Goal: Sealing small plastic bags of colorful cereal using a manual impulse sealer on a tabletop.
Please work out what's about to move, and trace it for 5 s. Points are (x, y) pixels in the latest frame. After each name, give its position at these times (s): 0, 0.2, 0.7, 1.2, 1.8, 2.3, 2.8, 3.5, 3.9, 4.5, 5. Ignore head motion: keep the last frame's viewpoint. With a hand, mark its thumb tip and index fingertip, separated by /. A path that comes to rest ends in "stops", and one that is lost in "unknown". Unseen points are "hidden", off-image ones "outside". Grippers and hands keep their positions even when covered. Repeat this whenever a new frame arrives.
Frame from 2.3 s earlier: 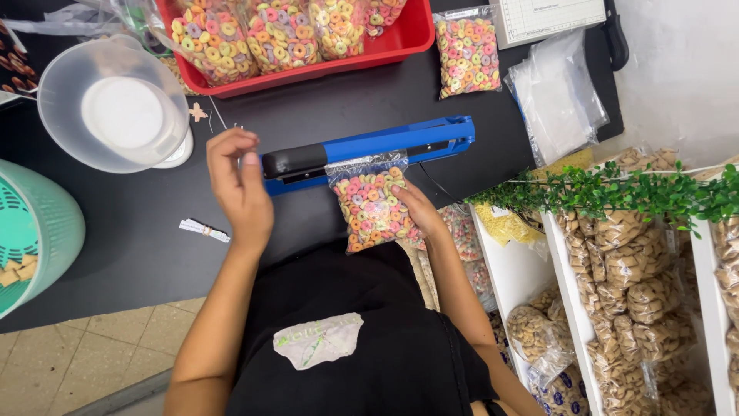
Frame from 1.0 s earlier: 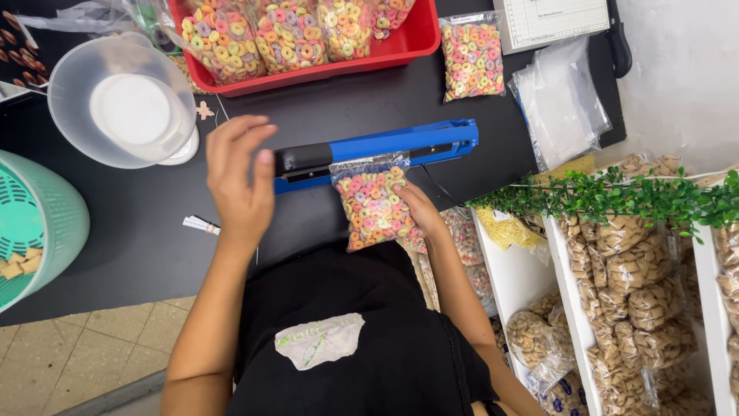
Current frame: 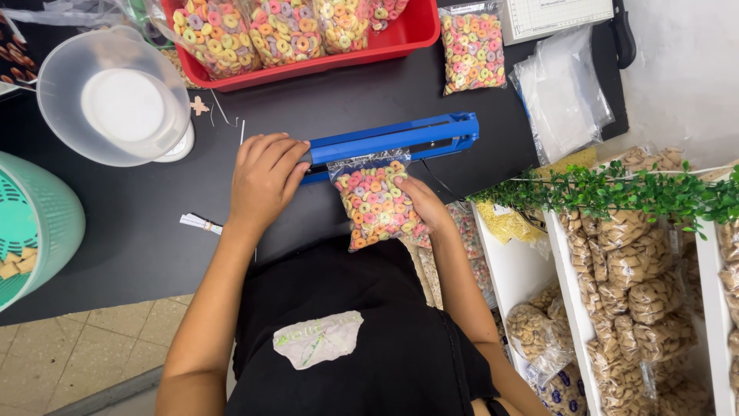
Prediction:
left hand: (310, 163)/(309, 143) (309, 163)/(307, 145) (307, 164)/(304, 143) (302, 161)/(300, 141) (296, 158)/(299, 141) (296, 159)/(297, 143) (294, 157)/(297, 143) (295, 158)/(298, 143) (296, 158)/(299, 142) (296, 156)/(298, 147) (303, 147)/(303, 144)

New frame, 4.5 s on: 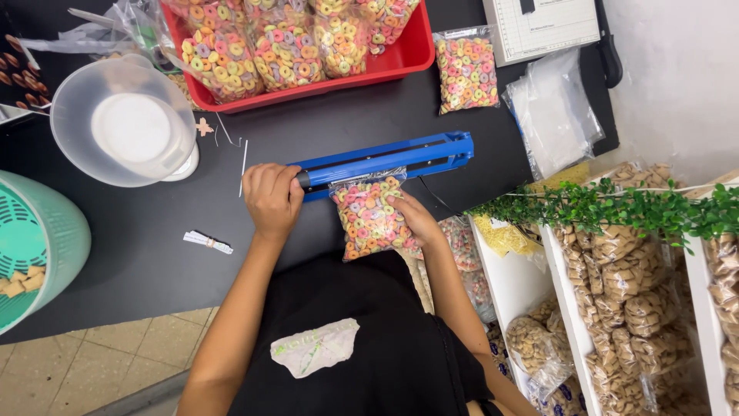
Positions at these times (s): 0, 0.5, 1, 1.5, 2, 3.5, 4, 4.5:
small clear bag of colorful cereal rings: (372, 215) (372, 216) (375, 216) (375, 215) (376, 216) (355, 219) (346, 230) (358, 229)
left hand: (297, 179)/(299, 169) (304, 171)/(303, 168) (316, 176)/(317, 158) (334, 168)/(336, 168) (327, 174)/(336, 182) (319, 202)/(314, 181) (302, 196)/(313, 194) (287, 215)/(282, 207)
right hand: (399, 199)/(394, 191) (390, 197)/(384, 189) (392, 199)/(386, 187) (394, 197)/(387, 186) (394, 199)/(386, 187) (371, 218)/(368, 195) (364, 229)/(359, 205) (382, 214)/(365, 196)

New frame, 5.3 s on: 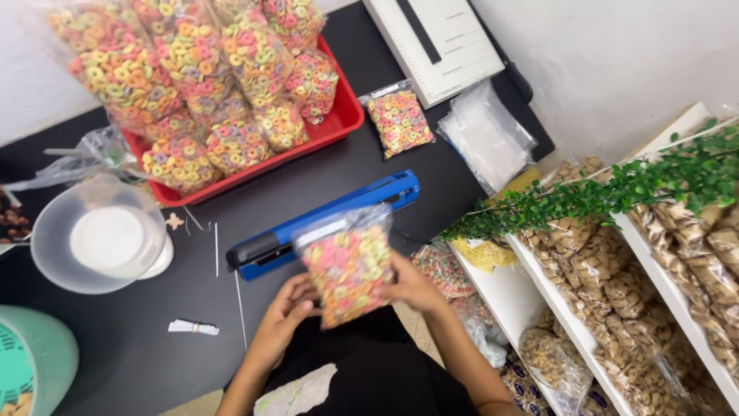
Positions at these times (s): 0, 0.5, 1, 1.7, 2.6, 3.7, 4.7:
small clear bag of colorful cereal rings: (346, 267) (418, 107) (397, 111) (380, 95) (387, 94) stops
small clear bag of colorful cereal rings: (239, 144) (239, 144) (239, 144) (239, 144) (239, 144) (219, 164) (307, 280)
left hand: (310, 301)/(314, 277) (277, 314)/(287, 303) (266, 306)/(275, 297) (256, 312)/(265, 302) (244, 314)/(254, 304) (184, 296)/(171, 269) (270, 296)/(280, 295)
right hand: (367, 294)/(358, 255) (431, 115)/(439, 103) (398, 127)/(415, 87) (383, 133)/(380, 91) (316, 120)/(312, 113) (214, 162)/(201, 158) (336, 284)/(338, 282)

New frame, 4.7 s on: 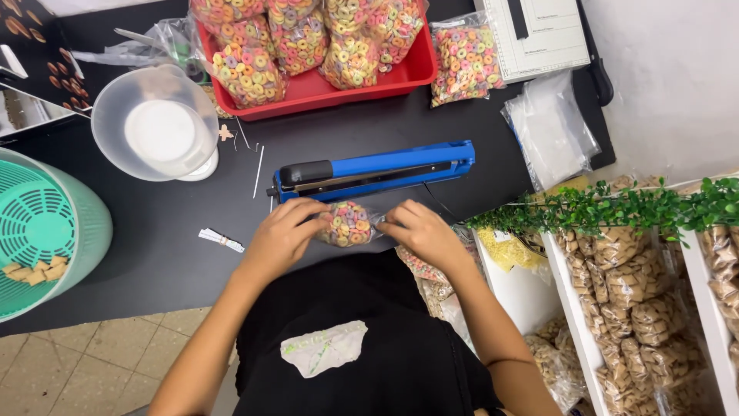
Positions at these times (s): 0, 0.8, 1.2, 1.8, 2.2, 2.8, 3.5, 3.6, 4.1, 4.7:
left hand: (319, 223)/(328, 225) (325, 215)/(326, 214) (330, 216)/(320, 213) (359, 256)/(349, 193) (355, 238)/(342, 194) (335, 204)/(335, 193) (319, 203)/(326, 193) (320, 203)/(324, 196) (313, 205)/(317, 206) (332, 209)/(323, 199)
right hand: (384, 229)/(384, 229) (400, 217)/(402, 222) (403, 211)/(405, 204) (355, 252)/(366, 201) (365, 235)/(371, 203) (376, 216)/(372, 196) (387, 205)/(382, 201) (386, 205)/(383, 201) (398, 207)/(396, 205) (396, 204)/(393, 201)

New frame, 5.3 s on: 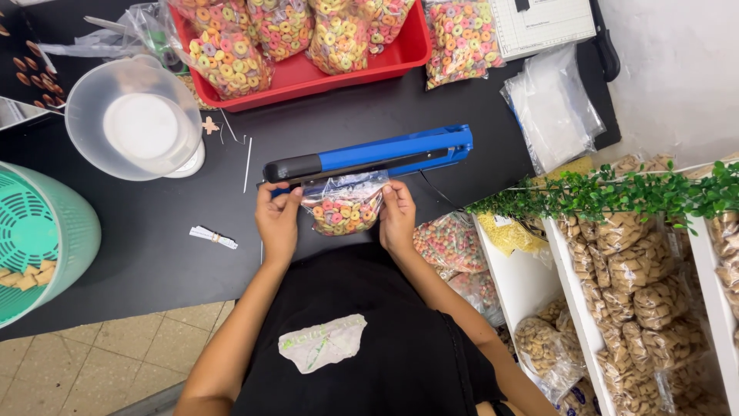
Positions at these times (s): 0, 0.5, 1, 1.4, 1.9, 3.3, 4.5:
small clear bag of colorful cereal rings: (345, 207) (346, 208) (345, 209) (344, 205) (334, 203) (367, 194) (362, 195)
left hand: (296, 190)/(285, 185) (301, 191)/(291, 181) (301, 190)/(295, 177) (315, 190)/(307, 167) (316, 187)/(322, 174) (348, 150)/(364, 147) (354, 152)/(371, 145)
right hand: (388, 187)/(385, 185) (388, 186)/(384, 183) (393, 186)/(388, 185) (386, 175)/(382, 173) (370, 175)/(366, 173) (373, 190)/(367, 182) (376, 197)/(371, 189)

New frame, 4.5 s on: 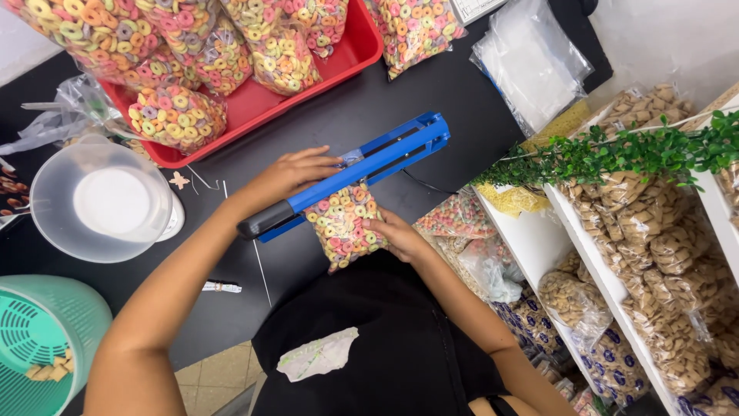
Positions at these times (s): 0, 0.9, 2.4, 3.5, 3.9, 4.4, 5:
left hand: (324, 184)/(340, 172) (338, 188)/(358, 164) (312, 182)/(311, 180) (309, 184)/(308, 182) stops
right hand: (360, 220)/(355, 207) (365, 222)/(373, 191) (356, 234)/(368, 192) (354, 242)/(354, 208) (355, 241)/(353, 212) (356, 242)/(352, 216) (352, 214)/(354, 206)

